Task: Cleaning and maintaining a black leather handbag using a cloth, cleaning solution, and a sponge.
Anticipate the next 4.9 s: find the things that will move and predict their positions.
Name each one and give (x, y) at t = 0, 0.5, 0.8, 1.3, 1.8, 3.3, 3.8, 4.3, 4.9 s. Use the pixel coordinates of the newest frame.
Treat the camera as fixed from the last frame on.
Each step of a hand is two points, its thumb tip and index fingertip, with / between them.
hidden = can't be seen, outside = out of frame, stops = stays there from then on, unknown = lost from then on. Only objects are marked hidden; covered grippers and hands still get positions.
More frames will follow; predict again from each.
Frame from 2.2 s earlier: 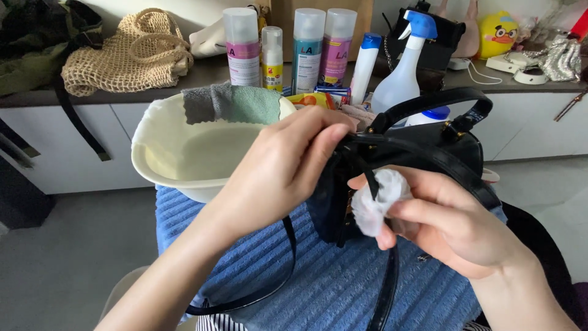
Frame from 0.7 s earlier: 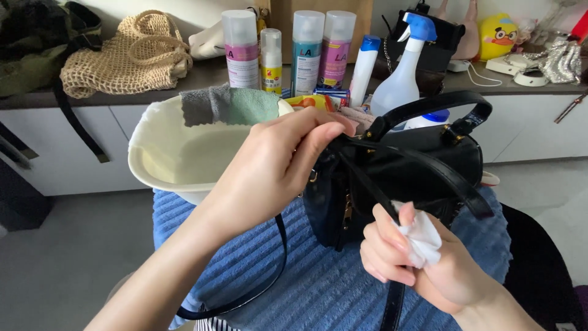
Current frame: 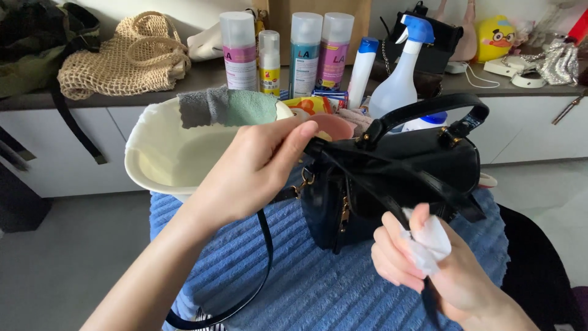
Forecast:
black leather handbag with shoulder strap: (391, 182) (391, 185) (394, 185) (396, 185) (396, 185) (406, 181) (401, 184) (397, 182) (392, 178)
white cleaning wipe: (426, 244) (407, 194) (406, 183) (409, 220) (439, 247) hidden (519, 242) (273, 231) (274, 215)
left hand: (313, 126)/(346, 132) (340, 159)/(340, 152) (350, 134)/(344, 147) (340, 108)/(352, 129) (347, 157)/(350, 152) (303, 226)/(307, 203) (284, 243)/(271, 226) (260, 243)/(249, 219) (269, 259)/(259, 225)
right hand: (411, 207)/(417, 266) (398, 158)/(380, 196) (394, 142)/(375, 183) (379, 184)/(370, 217) (414, 215)/(420, 249) unknown

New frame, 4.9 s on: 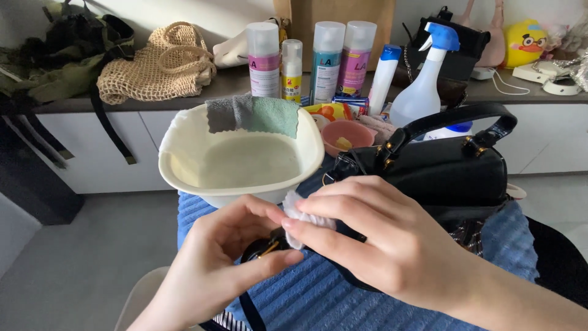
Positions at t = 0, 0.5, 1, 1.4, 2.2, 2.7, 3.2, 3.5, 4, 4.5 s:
white cleaning wipe: (303, 219) (315, 228) (312, 248) (331, 254) (367, 259) (355, 251) (351, 278) (358, 282) (366, 273) (366, 295)
left hand: (295, 260)/(287, 228) (301, 271)/(280, 250) (312, 288)/(282, 273) (316, 290)/(290, 280) (320, 285)/(290, 275) (320, 279)/(292, 271) (332, 277)/(303, 271) (339, 282)/(314, 275) (340, 281)/(315, 270) (341, 296)/(314, 281)
right hand: (304, 239)/(287, 217) (324, 241)/(316, 231) (314, 250)/(313, 241) (342, 245)/(342, 248) (379, 303)/(353, 255) (372, 260)/(340, 237) (369, 258)/(330, 234) (366, 267)/(332, 250) (363, 256)/(350, 237) (378, 291)/(337, 254)

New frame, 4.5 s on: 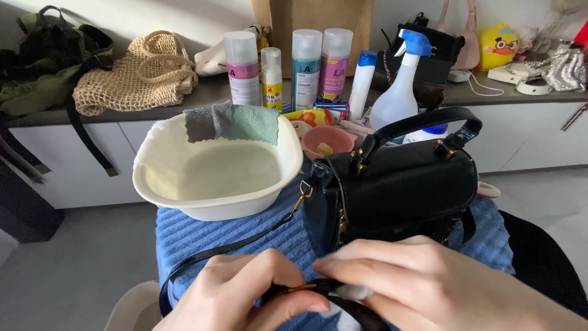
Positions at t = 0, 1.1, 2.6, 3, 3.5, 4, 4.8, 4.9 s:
black leather handbag with shoulder strap: (390, 193) (393, 195) (395, 193) (393, 191) (402, 192) stops
white cleaning wipe: (347, 302) (394, 284) (422, 266) (449, 288) (481, 295) (495, 272) (493, 240) (503, 233)
left hand: (322, 304)/(295, 290) (321, 294)/(299, 278) (248, 268)/(239, 282) (289, 247)/(285, 250) (493, 292)/(461, 256) (497, 312)/(451, 313) (473, 299)/(435, 316) (472, 298)/(441, 318)
right hand: (359, 296)/(318, 261) (398, 274)/(393, 260) (434, 249)/(410, 243) (465, 268)/(448, 251) (486, 275)/(473, 263) (514, 246)/(493, 250) (523, 223)/(494, 198) (532, 218)/(507, 191)

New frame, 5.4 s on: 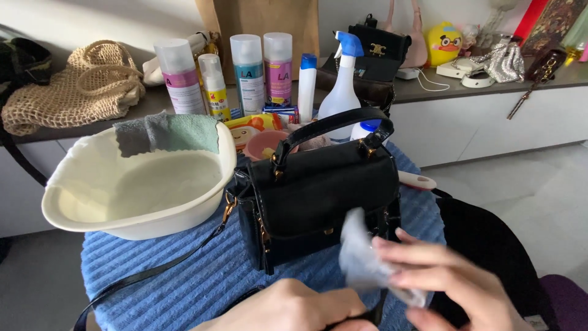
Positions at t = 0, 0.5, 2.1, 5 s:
white cleaning wipe: (369, 262) (391, 301) (398, 243) (443, 185)
left hand: outside outside (347, 324)/outside outside
right hand: (399, 312)/(388, 283) (387, 307)/(376, 297) (427, 219)/(409, 231) (451, 184)/(435, 178)

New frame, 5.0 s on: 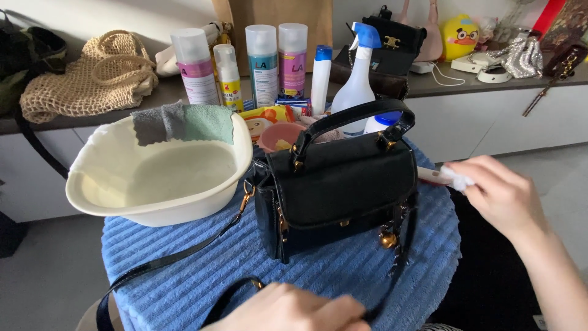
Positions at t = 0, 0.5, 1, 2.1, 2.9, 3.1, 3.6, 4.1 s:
white cleaning wipe: (457, 178) (434, 209) (409, 229) (313, 263) (294, 268) (309, 289) (300, 297) (312, 293)
left hand: outside/(363, 323) (357, 327)/(348, 300) (298, 243)/(248, 253) (289, 290)/(278, 306) (302, 298)/(285, 304) (289, 265)/(276, 278) (288, 255)/(305, 256) (288, 243)/(294, 261)
right hand: (465, 178)/(449, 171) (425, 226)/(416, 223) (398, 238)/(400, 224) (313, 255)/(326, 259) (296, 252)/(296, 274) (305, 252)/(309, 273) (294, 278)/(282, 278) (300, 274)/(294, 301)

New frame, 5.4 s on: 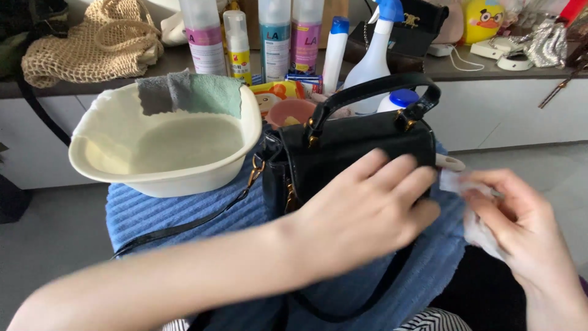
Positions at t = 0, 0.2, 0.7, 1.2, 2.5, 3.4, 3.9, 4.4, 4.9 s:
black leather handbag with shoulder strap: (349, 167) (346, 167) (346, 165) (339, 164) (342, 167) (339, 176) (339, 173) (341, 178) (348, 177)
white cleaning wipe: (474, 210) (466, 204) (450, 204) (416, 202) (426, 199) (459, 221) (447, 218) (446, 249) (454, 246)
left hand: (415, 209)/(413, 213) (417, 192)/(429, 184) (418, 171)/(420, 163) (423, 173)/(430, 155) (405, 172)/(428, 158) (423, 179)/(432, 165) (417, 167)/(424, 158) (406, 186)/(431, 194) (340, 101)/(335, 62)
right hand: (469, 196)/(459, 183) (468, 203)/(459, 177) (453, 211)/(448, 177) (417, 199)/(414, 186) (422, 184)/(415, 188) (457, 206)/(484, 238) (450, 212)/(475, 238) (447, 246)/(463, 263) (454, 242)/(470, 265)

